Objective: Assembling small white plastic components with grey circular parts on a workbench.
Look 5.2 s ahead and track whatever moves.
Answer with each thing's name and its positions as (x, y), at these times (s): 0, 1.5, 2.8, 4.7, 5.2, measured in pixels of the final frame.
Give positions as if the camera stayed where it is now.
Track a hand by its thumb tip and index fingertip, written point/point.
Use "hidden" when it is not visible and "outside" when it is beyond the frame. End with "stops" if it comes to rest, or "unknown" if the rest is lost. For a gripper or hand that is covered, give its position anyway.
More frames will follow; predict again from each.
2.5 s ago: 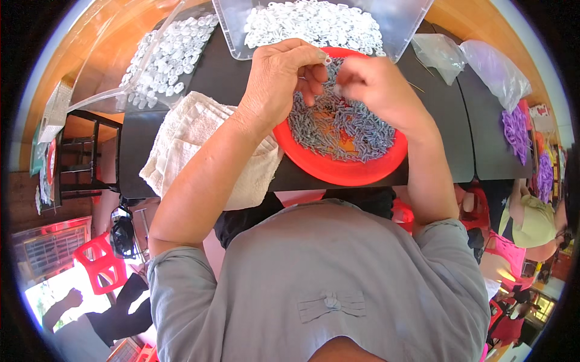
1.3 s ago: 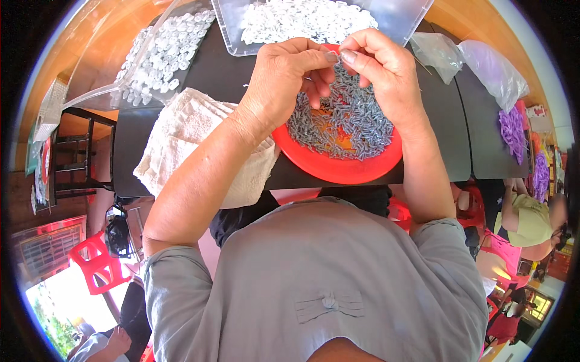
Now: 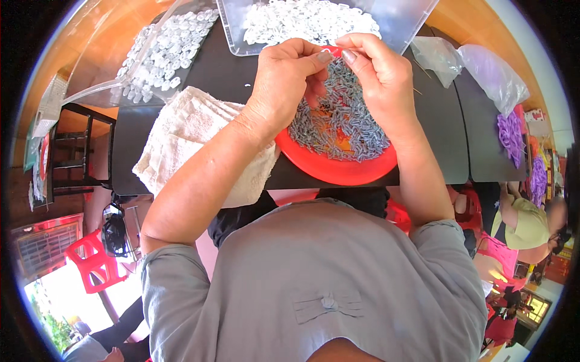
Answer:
small white plastic ring insert: (326, 52) (327, 62) hidden hidden (318, 40)
white oval two-hole cord lock: hidden hidden (315, 76) (330, 53) (342, 40)
left hand: (330, 53)/(328, 63) (323, 68)/(320, 72) (306, 59)/(315, 53) (298, 34)/(313, 34) (314, 39)/(320, 44)
right hand: (346, 51)/(343, 44) (343, 66)/(339, 62) (319, 81)/(324, 70) (334, 58)/(327, 50) (349, 36)/(343, 29)

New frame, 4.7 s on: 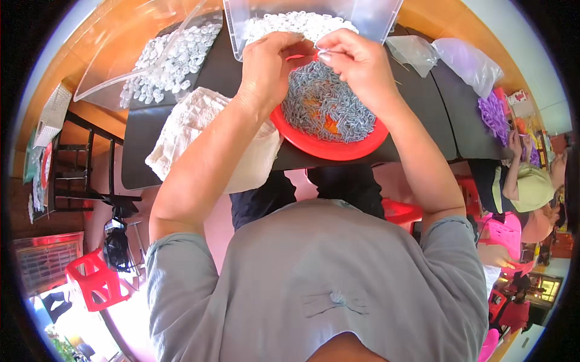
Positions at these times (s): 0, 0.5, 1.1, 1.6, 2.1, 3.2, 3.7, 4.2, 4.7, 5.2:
small white plastic ring insert: hidden (310, 42) (318, 48) (315, 54) (313, 55) (315, 57) hidden hidden hidden hidden
white oval two-hole cord lock: (321, 52) (329, 40) hidden hidden hidden (320, 58) (338, 43) (330, 44) stops
left hand: (294, 38)/(305, 38) (307, 41)/(312, 46) (317, 49)/(315, 56) (313, 54)/(314, 62) (314, 56)/(314, 65) (316, 60)/(317, 68) (310, 50)/(312, 60) (314, 49)/(315, 56) stops
right hand: (324, 55)/(318, 50) (334, 37)/(329, 32) (333, 47)/(328, 43) (333, 56)/(326, 49) (338, 62)/(325, 52) (331, 62)/(325, 56) (341, 44)/(335, 41) (337, 46)/(327, 37) (334, 48)/(324, 39) (334, 47)/(322, 41)

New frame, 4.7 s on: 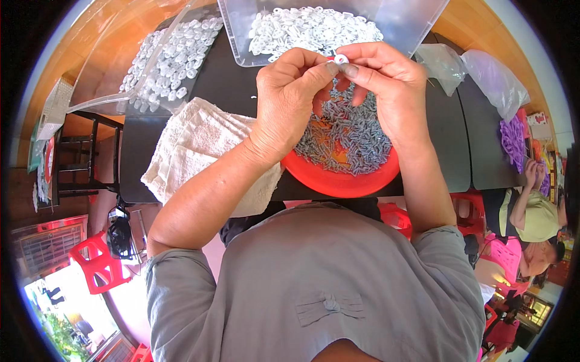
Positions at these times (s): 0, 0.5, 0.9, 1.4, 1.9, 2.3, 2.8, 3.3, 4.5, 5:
white oval two-hole cord lock: (341, 61) (342, 60) (341, 67) (347, 78) (342, 82) (340, 90) (338, 95) (345, 85) (452, 41) hidden
left hand: (332, 65)/(332, 72) (332, 64)/(333, 71) (338, 73)/(334, 75) (348, 91)/(345, 68) (353, 99)/(345, 72) (349, 104)/(343, 86) (348, 107)/(345, 97) (349, 100)/(339, 80) (291, 60)/(286, 51) (283, 62)/(280, 55)
right hand: (351, 65)/(341, 52) (351, 63)/(338, 54) (351, 67)/(343, 68) (355, 70)/(352, 82) (352, 69)/(347, 86) (348, 80)/(342, 91) (346, 87)/(344, 99) (359, 73)/(347, 82) (452, 40)/(449, 40) outside

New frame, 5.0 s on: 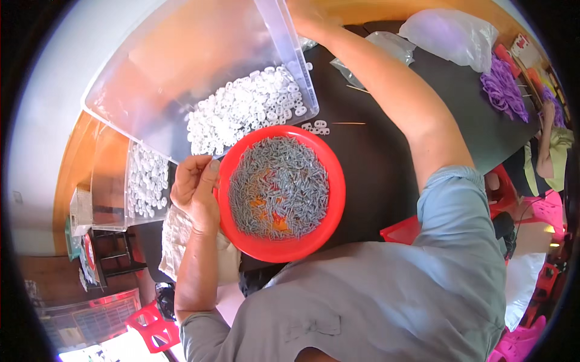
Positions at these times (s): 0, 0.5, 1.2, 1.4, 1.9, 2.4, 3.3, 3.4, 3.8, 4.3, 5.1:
white oval two-hole cord lock: (309, 66) (309, 66) (314, 55) (316, 63) (236, 184) (238, 184) (238, 185) (238, 185) (271, 174) (278, 184) (278, 184)
left hand: (211, 162)/(206, 158) (208, 160)/(204, 156) (210, 160)/(207, 156) (224, 166)/(219, 162) (251, 184)/(239, 172) (255, 186)/(241, 173) (244, 187)/(247, 178) (244, 187)/(247, 178) (254, 176)/(250, 161) (264, 172)/(262, 164) (261, 171)/(259, 163)
right hand: (273, 11)/(273, 16) (298, 25)/(300, 23) (319, 57)/(321, 53) (322, 61)/(326, 66) (248, 163)/(252, 165) (252, 168)/(254, 170) (252, 162)/(258, 178) (252, 162)/(259, 178) (278, 168)/(286, 167) (247, 104)/(244, 96) (243, 85)/(243, 82)

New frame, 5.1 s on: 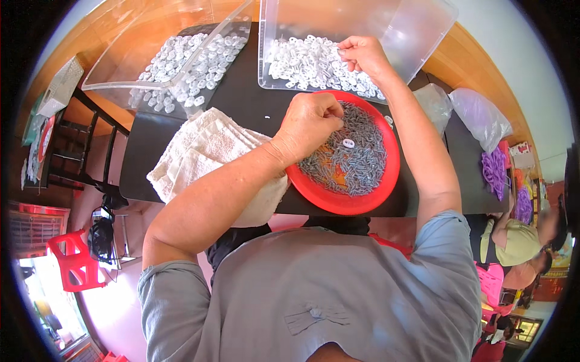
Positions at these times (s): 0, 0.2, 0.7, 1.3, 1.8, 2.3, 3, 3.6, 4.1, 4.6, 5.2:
small white plastic ring insert: (340, 49) (343, 50) (330, 85) (331, 84) (335, 86) (328, 101) (323, 94) (332, 107) (328, 98) (328, 95) (337, 109)
left hand: (338, 125)/(337, 118) (339, 111)/(337, 110) (321, 76)/(325, 84) (325, 83)/(325, 82) (325, 84)/(331, 90) (323, 92)/(322, 103) (320, 87)/(319, 94) (331, 97)/(331, 104) (322, 91)/(326, 98) (321, 86)/(324, 93) (335, 102)/(337, 106)
right hand: (339, 53)/(337, 51) (342, 53)/(341, 51) (341, 87)/(338, 82) (339, 84)/(336, 85) (340, 89)/(338, 94) (345, 127)/(344, 120) (333, 117)/(336, 113) (347, 115)/(344, 115) (332, 133)/(330, 126) (329, 135)/(327, 130) (357, 104)/(353, 103)

